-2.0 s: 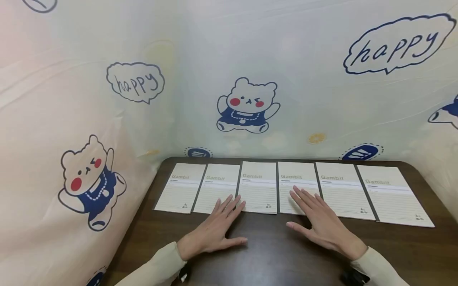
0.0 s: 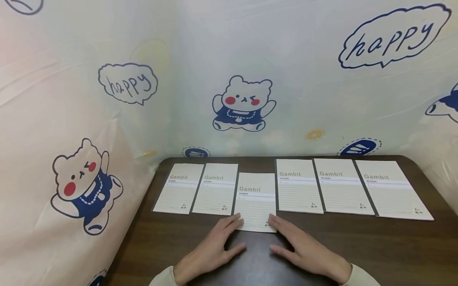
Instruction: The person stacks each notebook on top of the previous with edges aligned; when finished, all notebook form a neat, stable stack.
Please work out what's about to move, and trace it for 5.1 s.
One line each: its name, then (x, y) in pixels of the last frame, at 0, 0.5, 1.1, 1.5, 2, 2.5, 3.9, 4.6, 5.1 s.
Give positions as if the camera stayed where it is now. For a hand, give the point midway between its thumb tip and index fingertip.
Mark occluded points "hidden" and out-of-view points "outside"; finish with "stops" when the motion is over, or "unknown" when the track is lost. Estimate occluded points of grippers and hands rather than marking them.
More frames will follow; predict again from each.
cream Gambit notebook: (255, 201) (255, 200) (254, 201) (256, 199) (272, 192) (295, 185) stops
left hand: (237, 232) (224, 219) (226, 220) (227, 218) (244, 213) (267, 204) (276, 199) (322, 218) (329, 222)
right hand: (264, 233) (275, 218) (269, 218) (269, 216) (287, 210) (310, 201) (315, 201) (334, 206) (340, 212)

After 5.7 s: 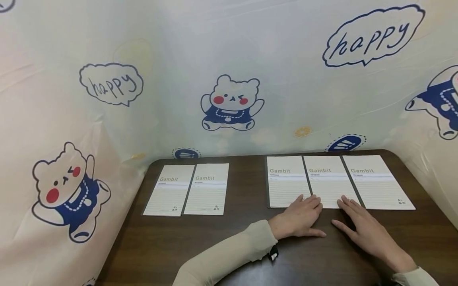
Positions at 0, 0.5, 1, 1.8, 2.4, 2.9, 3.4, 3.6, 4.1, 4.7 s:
cream Gambit notebook: (331, 181) (334, 193) (340, 206) (341, 208) (342, 213) (345, 215) (334, 202) (321, 194) (296, 181) (289, 182)
left hand: (319, 221) (322, 238) (328, 257) (327, 232) (317, 221) (318, 225) (306, 215) (293, 206) (269, 192) (263, 191)
right hand: (329, 212) (334, 227) (341, 244) (368, 230) (372, 235) (370, 242) (357, 225) (342, 217) (312, 199) (303, 199)

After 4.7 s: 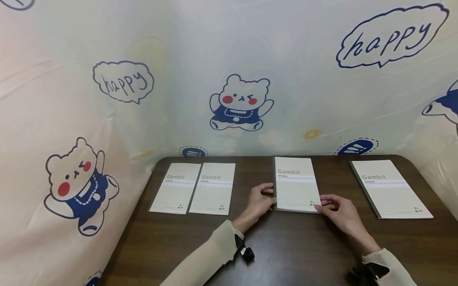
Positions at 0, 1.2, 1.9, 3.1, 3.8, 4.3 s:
cream Gambit notebook: (389, 188) (389, 188) (389, 188) (387, 189) (366, 195) (354, 202)
left hand: (269, 193) (291, 194) (352, 222) (380, 232) (355, 242) (339, 249)
right hand: (311, 203) (337, 204) (395, 214) (402, 222) (378, 231) (365, 240)

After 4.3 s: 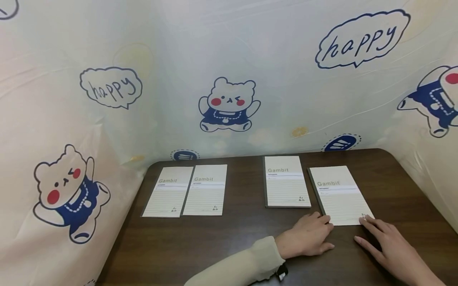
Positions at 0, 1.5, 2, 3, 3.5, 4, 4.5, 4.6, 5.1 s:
cream Gambit notebook: (339, 195) (341, 203) (346, 208) (300, 183) (285, 180) stops
left hand: (328, 240) (318, 214) (319, 221) (273, 197) (260, 194) (258, 195) (256, 194) (253, 194) (227, 204)
right hand: (351, 230) (365, 223) (368, 232) (315, 204) (300, 197) (298, 197) (295, 195) (290, 195) (254, 211)

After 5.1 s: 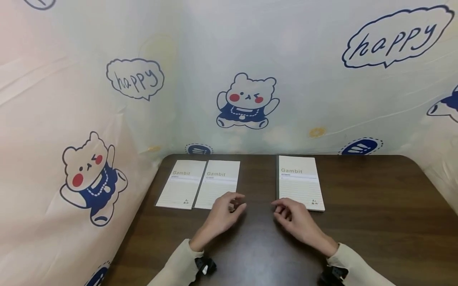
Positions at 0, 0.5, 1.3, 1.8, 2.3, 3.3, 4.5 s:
cream Gambit notebook: (217, 184) (217, 184) (222, 186) (239, 192) (242, 194) (244, 198) (260, 191)
left hand: (239, 202) (211, 207) (217, 213) (233, 222) (236, 223) (213, 203) (231, 201)
right hand: (267, 211) (234, 219) (230, 225) (250, 231) (254, 228) (265, 217) (275, 209)

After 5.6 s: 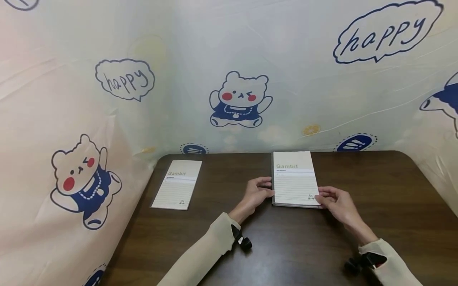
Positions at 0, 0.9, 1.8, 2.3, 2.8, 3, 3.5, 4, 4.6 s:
cream Gambit notebook: (177, 184) (177, 184) (177, 184) (177, 184) (177, 184) (177, 184) (180, 184) (198, 189) (223, 191)
left hand: (267, 186) (267, 186) (223, 196) (180, 200) (163, 208) (163, 209) (167, 210) (185, 218) (212, 226)
right hand: (310, 194) (308, 193) (262, 194) (224, 212) (191, 223) (182, 221) (183, 221) (206, 225) (236, 225)

